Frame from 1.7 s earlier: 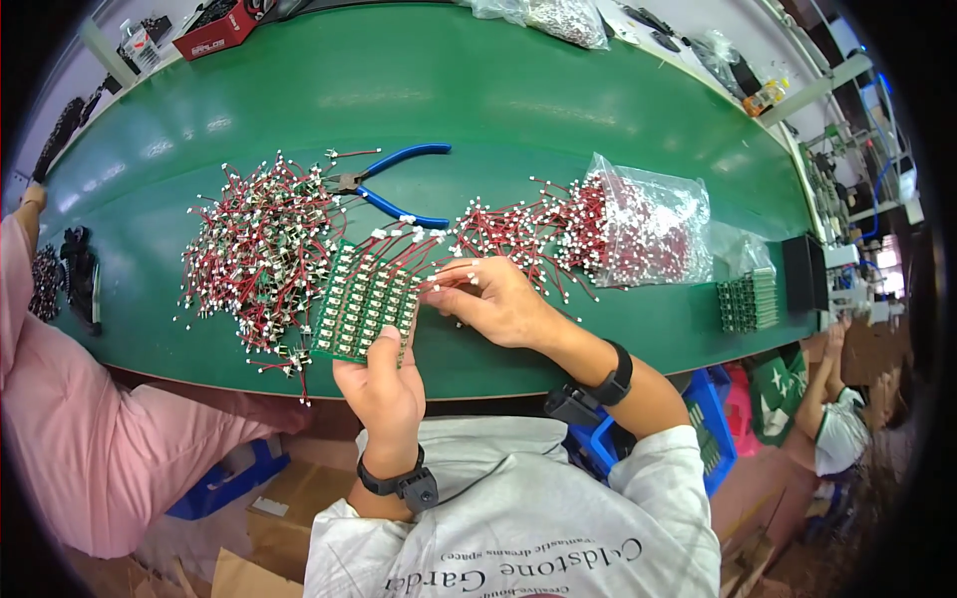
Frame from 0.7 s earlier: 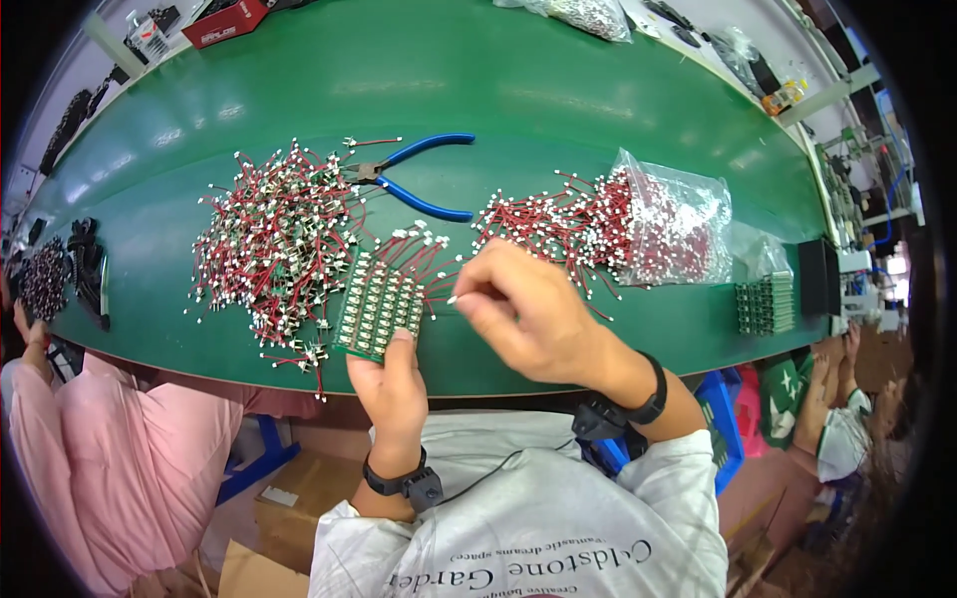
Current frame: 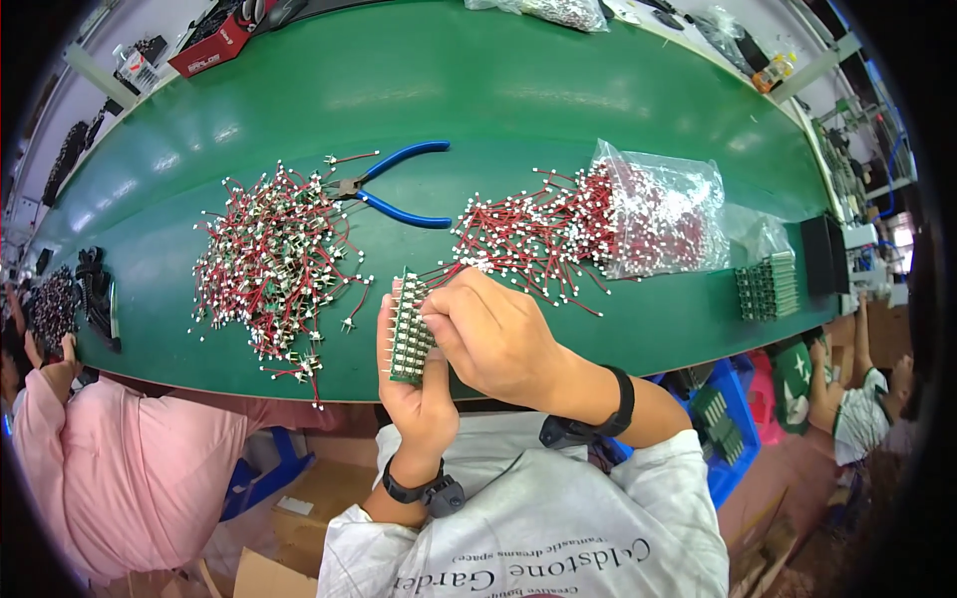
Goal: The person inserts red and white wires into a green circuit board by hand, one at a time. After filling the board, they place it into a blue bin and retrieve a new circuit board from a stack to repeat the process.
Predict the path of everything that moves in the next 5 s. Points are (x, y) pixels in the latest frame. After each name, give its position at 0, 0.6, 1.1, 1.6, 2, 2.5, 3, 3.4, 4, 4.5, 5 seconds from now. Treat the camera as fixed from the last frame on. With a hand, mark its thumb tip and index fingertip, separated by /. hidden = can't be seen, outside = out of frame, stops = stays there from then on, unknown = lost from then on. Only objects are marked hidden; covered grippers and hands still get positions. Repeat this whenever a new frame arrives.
green circuit board: (411, 326) (423, 326) (415, 330) (424, 333) (409, 347) (354, 348) (314, 349) (358, 328) (419, 321) (426, 320) (423, 329)
red wire with white connectors: hidden hidden hidden hidden hidden hidden (396, 288) (408, 326) (441, 304) (439, 302) (437, 310)
left hand: (433, 349)/(389, 299) (439, 345)/(398, 295) (428, 349)/(393, 300) (422, 361)/(406, 302) (412, 368)/(389, 315) (364, 370)/(322, 319) (334, 368)/(283, 328) (376, 351)/(323, 306) (440, 350)/(401, 299) (439, 351)/(412, 299) (427, 358)/(408, 308)
right hand: (433, 316)/(437, 306) (441, 313)/(448, 309) (436, 323)/(437, 314) (440, 324)/(446, 321) (425, 341)/(425, 336) (400, 318)/(400, 304) (407, 287)/(405, 276) (419, 320)/(413, 312) (453, 319)/(453, 306) (455, 312)/(455, 305) (443, 318)/(449, 311)

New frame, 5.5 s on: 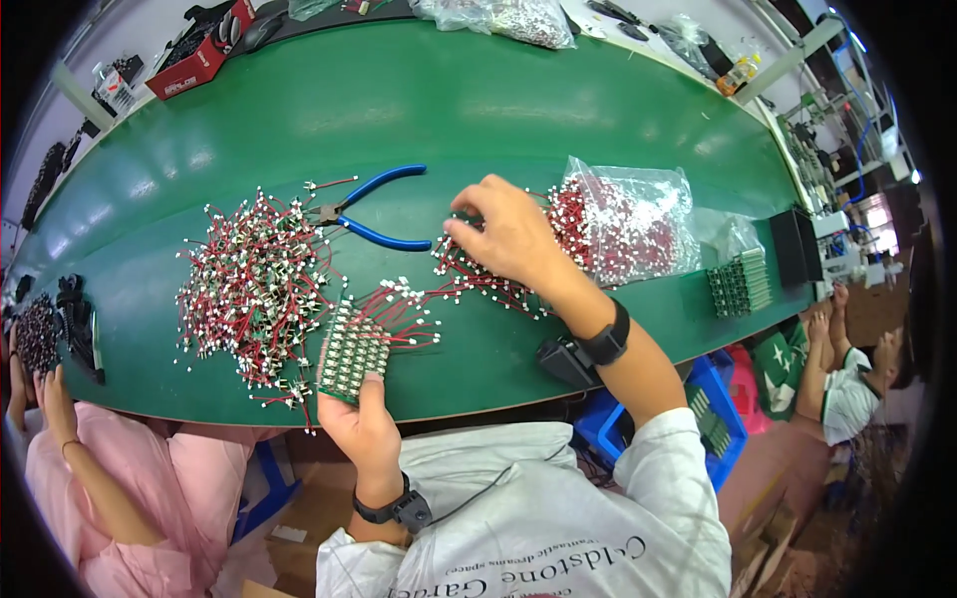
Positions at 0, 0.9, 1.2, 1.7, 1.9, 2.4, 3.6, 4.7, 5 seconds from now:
green circuit board: (353, 353) (390, 324) (394, 320) (409, 327) (413, 328) (418, 327) (335, 348) (411, 309) (416, 312)
red wire with white connectors: (453, 217) (442, 316) (436, 328) (434, 311) (436, 312) (437, 313) hidden hidden hidden
red wire with white connectors: hidden hidden hidden hidden hidden hidden (458, 209) (460, 304) (452, 309)
left hand: (369, 375)/(341, 342) (413, 346)/(388, 321) (419, 339)/(398, 318) (439, 352)/(425, 325) (439, 349)/(427, 324) (439, 348)/(432, 323) (359, 370)/(336, 345) (437, 329)/(416, 305) (445, 335)/(426, 308)
right hand: (456, 220)/(464, 213) (459, 316)/(449, 302) (446, 330)/(450, 320) (443, 320)/(445, 311) (444, 319)/(446, 310) (445, 323)/(451, 313) (467, 213)/(472, 207) (471, 309)/(475, 301) (465, 314)/(466, 305)

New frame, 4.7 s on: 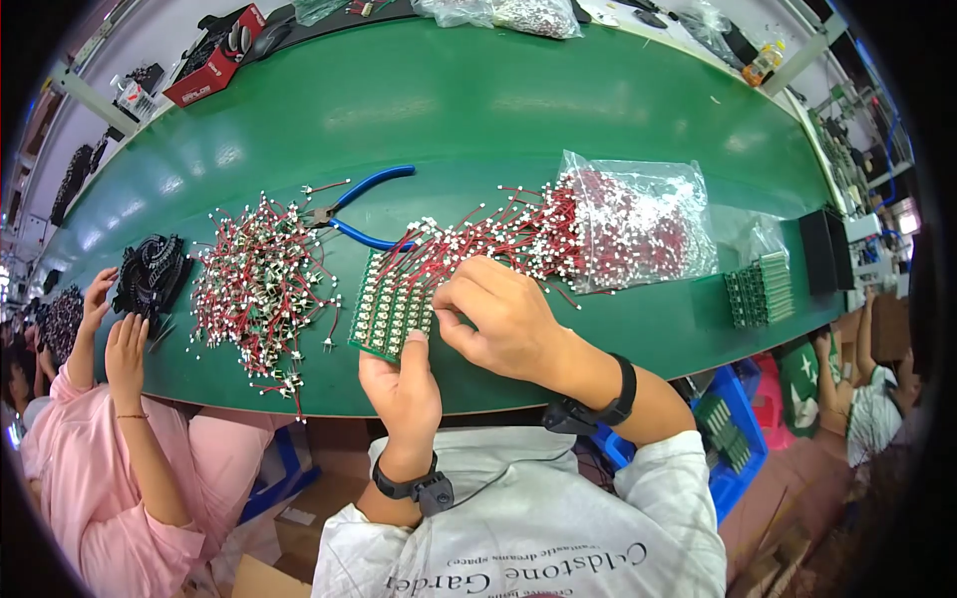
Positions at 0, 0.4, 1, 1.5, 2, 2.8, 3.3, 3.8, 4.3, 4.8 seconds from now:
green circuit board: (392, 309) (396, 313) (397, 311) (399, 313) (407, 317) (324, 345) (354, 315) (376, 292) (402, 298) (404, 297)
red wire with white connectors: hidden hidden hidden hidden hidden hidden (454, 239) (443, 295) stops
left hand: (417, 330)/(397, 306) (424, 336)/(407, 309) (424, 339)/(405, 306) (423, 339)/(411, 311) (426, 345)/(421, 316) (339, 363)/(315, 326) (374, 343)/(346, 296) (409, 322)/(373, 279) (432, 331)/(405, 290) (431, 332)/(410, 295)
right hand: (448, 312)/(448, 304) (444, 316)/(441, 308) (444, 321)/(442, 312) (445, 318)/(445, 311) (441, 322)/(440, 314) (422, 260)/(428, 254) (459, 239)/(459, 236) (456, 297)/(454, 292) (454, 307)/(457, 300) (455, 306)/(459, 302)

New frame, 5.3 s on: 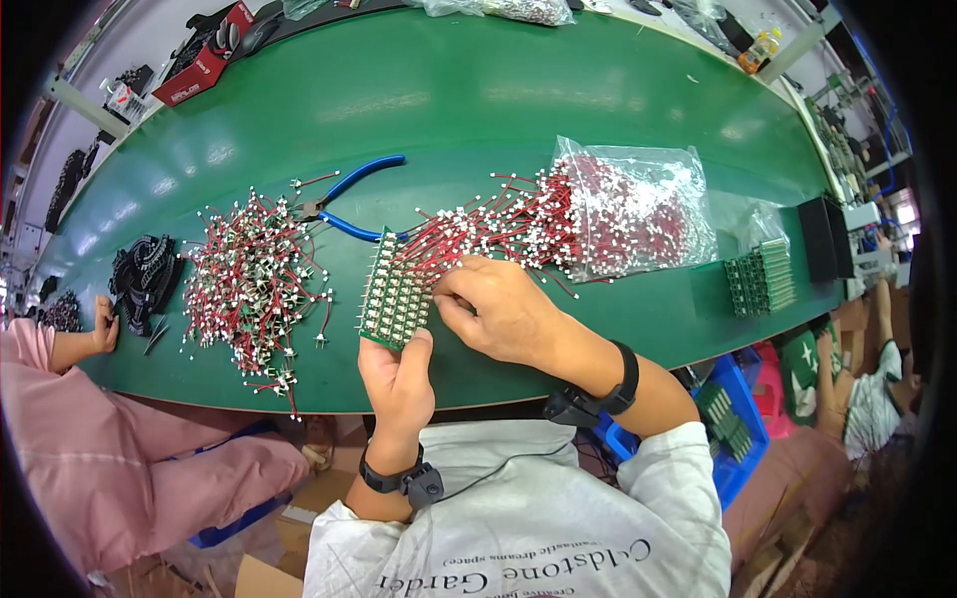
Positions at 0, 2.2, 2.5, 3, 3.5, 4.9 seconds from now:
green circuit board: (396, 295) (418, 301) (415, 309) (405, 320) (411, 321) (353, 310)
red wire with white connectors: (435, 292) (434, 294) (433, 300) (414, 308) (417, 314) hidden
left hand: (421, 327)/(401, 292) (433, 331)/(404, 279) (418, 344)/(399, 286) (404, 353)/(389, 292) (411, 363)/(391, 296) (363, 336)/(324, 291)
right hand: (445, 301)/(447, 295) (440, 299)/(447, 293) (440, 301)/(450, 297) (421, 314)/(426, 307) (424, 314)/(425, 304) (461, 215)/(460, 216)

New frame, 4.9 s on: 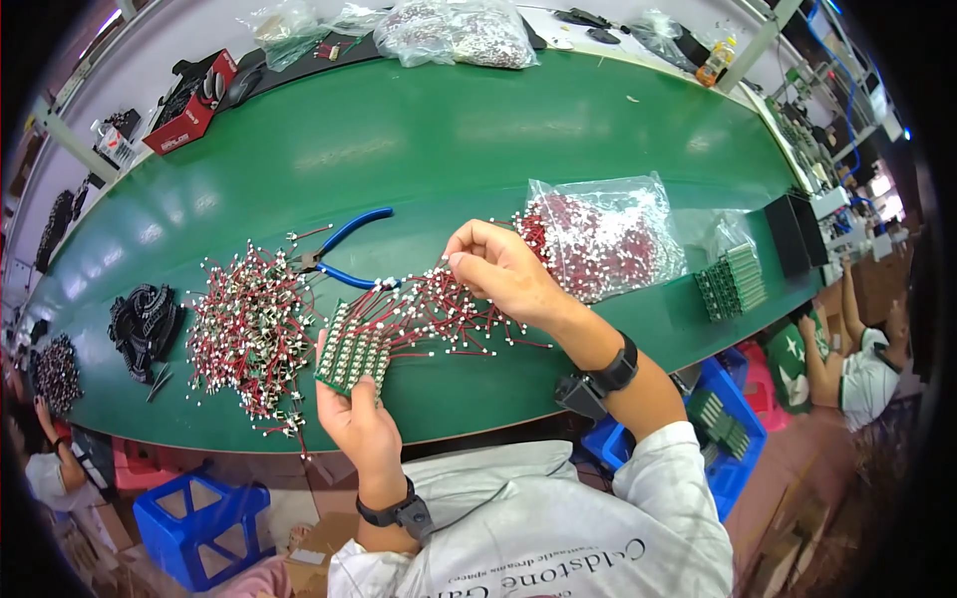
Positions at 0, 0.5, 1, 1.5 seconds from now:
green circuit board: (354, 353) (399, 328) (410, 330) (410, 332)
red wire with white connectors: (447, 262) (421, 323) stops
left hand: (366, 377)/(326, 337) (420, 351)/(396, 320) (427, 360)/(405, 326) (421, 366)/(397, 319)
right hand: (448, 261)/(447, 262) (428, 333)/(431, 324) (432, 326)/(439, 318) (432, 328)/(441, 320)

